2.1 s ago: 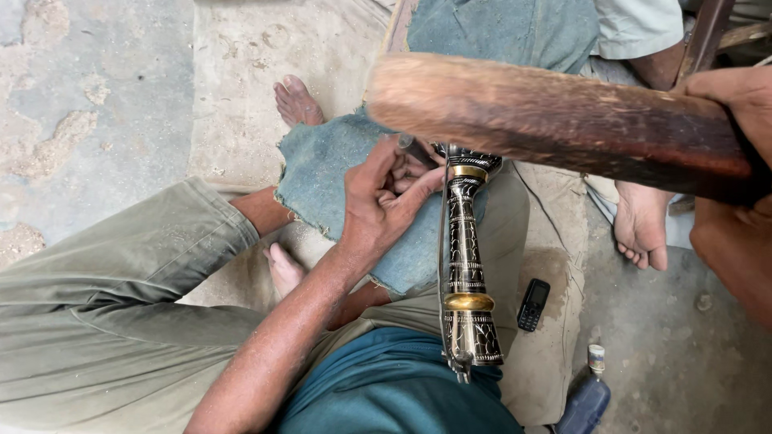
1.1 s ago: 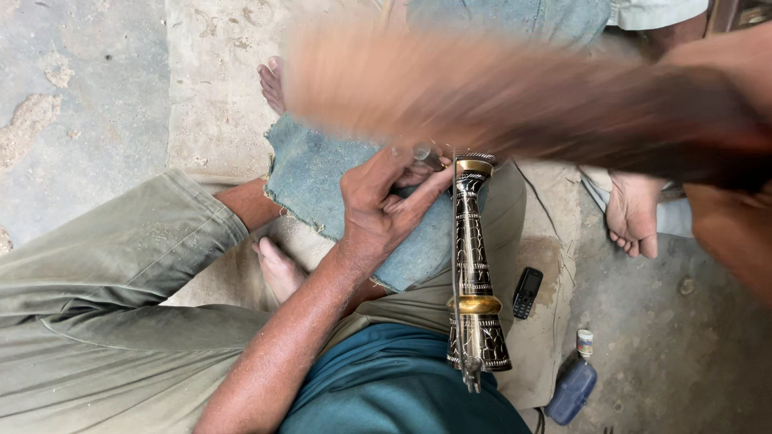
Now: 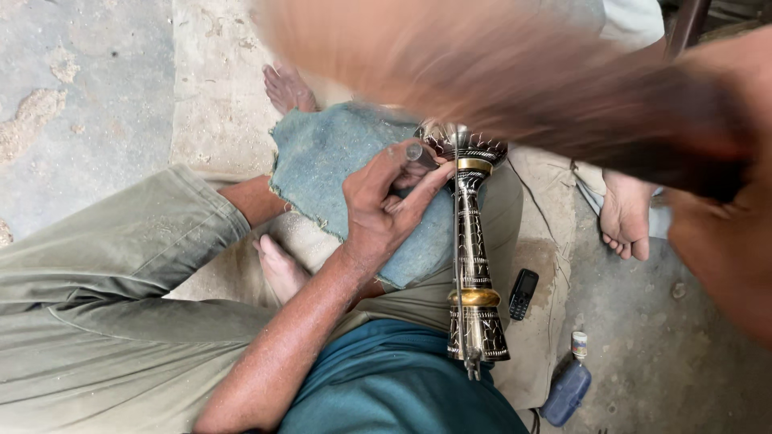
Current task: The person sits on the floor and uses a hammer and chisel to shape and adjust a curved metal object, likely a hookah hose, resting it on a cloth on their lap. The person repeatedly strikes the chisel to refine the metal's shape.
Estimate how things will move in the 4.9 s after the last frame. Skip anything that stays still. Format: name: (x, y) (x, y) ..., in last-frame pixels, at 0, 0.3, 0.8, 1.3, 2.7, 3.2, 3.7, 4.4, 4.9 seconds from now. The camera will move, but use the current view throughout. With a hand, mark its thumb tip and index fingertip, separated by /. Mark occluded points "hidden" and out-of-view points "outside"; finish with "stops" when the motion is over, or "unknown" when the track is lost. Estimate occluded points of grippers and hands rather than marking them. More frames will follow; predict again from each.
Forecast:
wooden mallet stick: (513, 78) (517, 110) outside outside (613, 147) (626, 110) (502, 128) (517, 133) (455, 85)
small steel chisel: (421, 157) (423, 162) (385, 87) (398, 51) (407, 107) (414, 142) hidden hidden hidden
left hand: (443, 175)/(426, 152) (444, 178)/(432, 155) (415, 113)/(404, 97) (422, 71)/(412, 51) (418, 136)/(410, 97) (436, 157)/(414, 126) (424, 166)/(403, 154) (426, 167)/(409, 149) (424, 165)/(401, 163)
right hand: (691, 188)/(647, 102) (639, 171)/(619, 94) (704, 82)/(719, 47) (667, 28)/(654, 49) (551, 203)/(575, 174) (652, 143)/(649, 79) (683, 138)/(622, 56) (683, 143)/(617, 65) (650, 147)/(605, 85)

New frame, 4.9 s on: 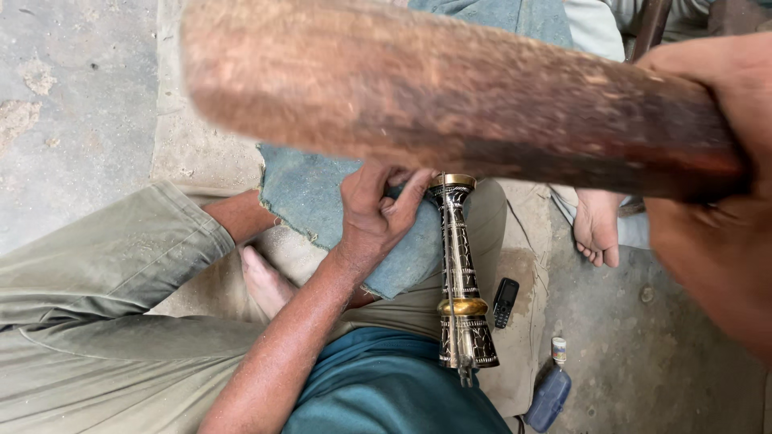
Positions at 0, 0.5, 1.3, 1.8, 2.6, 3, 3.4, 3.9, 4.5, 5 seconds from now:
wooden mallet stick: (470, 102) (473, 110) (537, 146) (527, 134) (534, 137) (541, 143) (543, 142) (557, 20) (554, 204) (637, 165)
small steel chisel: hidden hidden hidden hidden hidden hidden hidden (329, 156) (474, 85) (529, 59)
left hand: (428, 176)/(406, 173) (432, 173)/(412, 163) (436, 172)/(417, 155) (441, 169)/(420, 140) (437, 169)/(420, 143) (435, 170)/(419, 153) (432, 172)/(417, 157) (353, 169)/(337, 158) (478, 116)/(489, 69) (514, 97)/(553, 36)
right hand: (657, 169)/(619, 111) (617, 172)/(603, 88) (635, 166)/(624, 109) (667, 179)/(648, 117) (669, 172)/(646, 100) (659, 173)/(649, 116) (636, 182)/(644, 135) (541, 138)/(571, 116) (542, 245)/(563, 230) (568, 227)/(582, 195)

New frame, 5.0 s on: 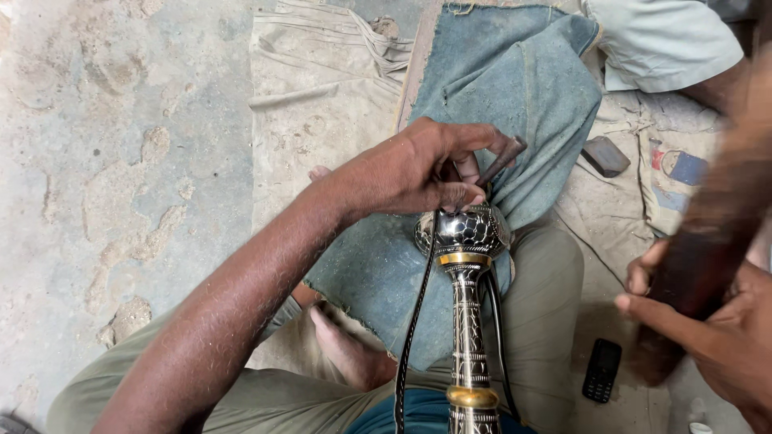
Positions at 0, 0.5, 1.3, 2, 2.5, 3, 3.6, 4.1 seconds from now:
wooden mallet stick: (712, 229) (737, 153) (724, 159) (627, 221) (657, 204) (721, 265) (704, 200) (710, 202)
small steel chisel: (498, 164) (489, 176) (492, 174) (492, 185) (492, 185) (494, 184) (486, 193) (491, 194)
left hand: (490, 198)/(518, 141) (477, 206)/(515, 150) (483, 203)/(508, 157) (481, 206)/(506, 169) (478, 212)/(499, 175) (477, 209)/(494, 171) (473, 215)/(491, 179) (472, 219)/(490, 180)
right hand: (632, 306)/(646, 266) (684, 254)/(703, 238) (712, 242)/(689, 232) (710, 269)/(696, 242) (709, 276)/(698, 247) (703, 287)/(695, 254) (693, 296)/(698, 261) (712, 265)/(698, 239)

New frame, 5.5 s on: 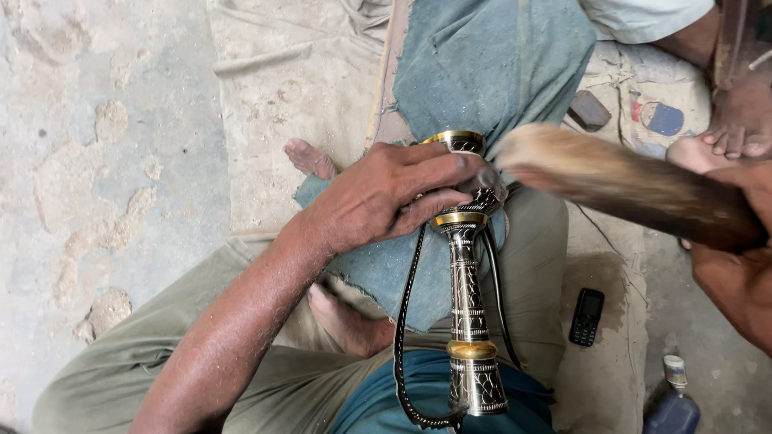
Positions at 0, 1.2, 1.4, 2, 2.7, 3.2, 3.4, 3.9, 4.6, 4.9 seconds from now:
wooden mallet stick: (633, 187) (652, 196) outside (556, 359) hidden hidden hidden hidden hidden hidden
small steel chisel: (484, 180) (495, 189) (488, 187) (294, 242) outside hidden hidden hidden (318, 266) (323, 234)
engraved black and gold metal ewer: (466, 275) (466, 275) (466, 275) (466, 275) (553, 364) (588, 328) (600, 330) (540, 258) (557, 326) (495, 278)
blue denim cloth: (476, 106) (476, 106) (476, 106) (476, 106) (476, 106) (480, 103) (476, 77) (475, 78) (499, 87) (499, 87)
left hand: (471, 207)/(482, 167) (472, 210)/(484, 178) (468, 209)/(478, 178) (327, 254)/(318, 242) outside/(545, 405) (361, 291)/(407, 207) (369, 285)/(405, 197) (410, 274)/(405, 177) (361, 249)/(358, 255) (355, 234)/(346, 247)
right hand: (708, 251)/(708, 233) (707, 221)/(710, 192) (704, 219)/(705, 190) (556, 321)/(557, 293) (532, 329)/(492, 291) (639, 301)/(529, 279) (652, 300)/(509, 258) (634, 256)/(493, 222) (524, 330)/(420, 250) (474, 313)/(398, 240)

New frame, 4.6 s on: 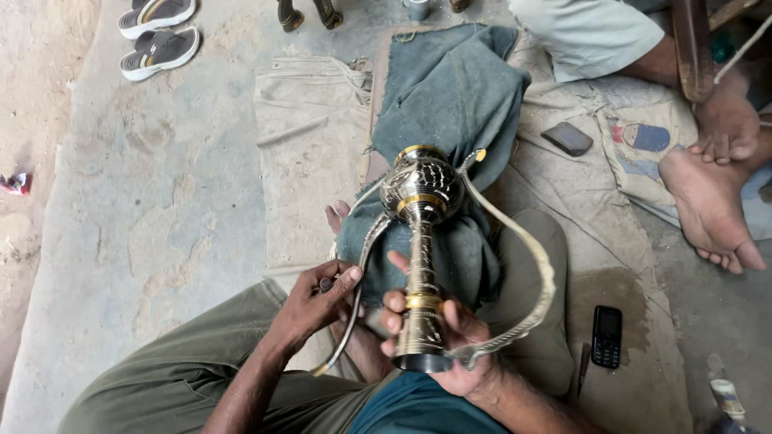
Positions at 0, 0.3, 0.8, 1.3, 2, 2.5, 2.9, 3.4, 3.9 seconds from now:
wooden mallet stick: hidden hidden hidden hidden hidden hidden hidden (588, 283) (571, 209)
small steel chisel: (327, 285) (331, 259) (351, 253) (338, 247) (322, 255) (315, 213) (388, 143) (469, 176) (423, 155)
engraved black and gold metal ewer: (421, 253) (416, 250) (403, 248) (384, 255) (394, 231) (404, 224) stops
blue denim cloth: (440, 133) (440, 133) (440, 133) (441, 152) (453, 162) (470, 147) stops
left hand: (359, 268)/(361, 278) (355, 257)/(351, 271) (366, 247)/(354, 255) (352, 250)/(347, 248) (344, 249)/(323, 273) (324, 220)/(326, 216) (403, 172)/(408, 162) (454, 189)/(478, 168) (435, 178)/(422, 161)
right hand: (461, 302)/(393, 257) (422, 292)/(374, 249) (536, 274)/(542, 255) (483, 270)/(464, 268) (482, 320)/(478, 304) (542, 324)/(548, 307) (551, 319)/(540, 320) (557, 309)/(565, 273) (542, 282)/(555, 245)

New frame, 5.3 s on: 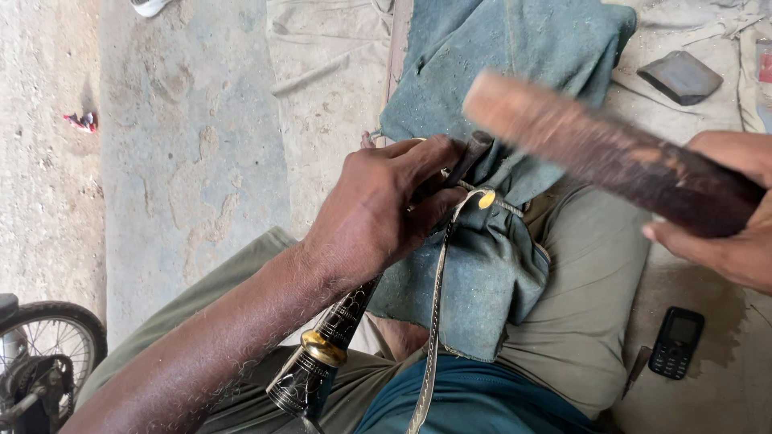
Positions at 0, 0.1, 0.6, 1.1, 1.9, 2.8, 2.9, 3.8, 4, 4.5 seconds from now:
wooden mallet stick: (615, 157) (678, 116) (684, 273) (603, 271) (674, 284) (628, 231) (632, 226) (652, 105) (722, 197) (666, 84)
small steel chisel: (466, 162) (473, 161) (510, 206) (518, 228) (507, 163) (513, 186) (515, 181) (475, 121) (456, 123) (460, 121)
left hand: (460, 197)/(457, 163) (465, 196)/(465, 160) (490, 193)/(522, 196) (490, 223)/(519, 218) (497, 185)/(538, 139) (487, 213)/(526, 183) (491, 210)/(540, 172) (464, 151)/(471, 108) (461, 155)/(448, 132) (465, 158)/(449, 129)
right hand: (650, 227)/(670, 195) (649, 234)/(664, 198) (592, 310)/(614, 301) (543, 322)/(564, 320) (605, 310)/(640, 271) (567, 288)/(588, 254) (560, 292)/(571, 261) (662, 205)/(668, 154) (668, 167)/(687, 174) (670, 143)/(666, 124)

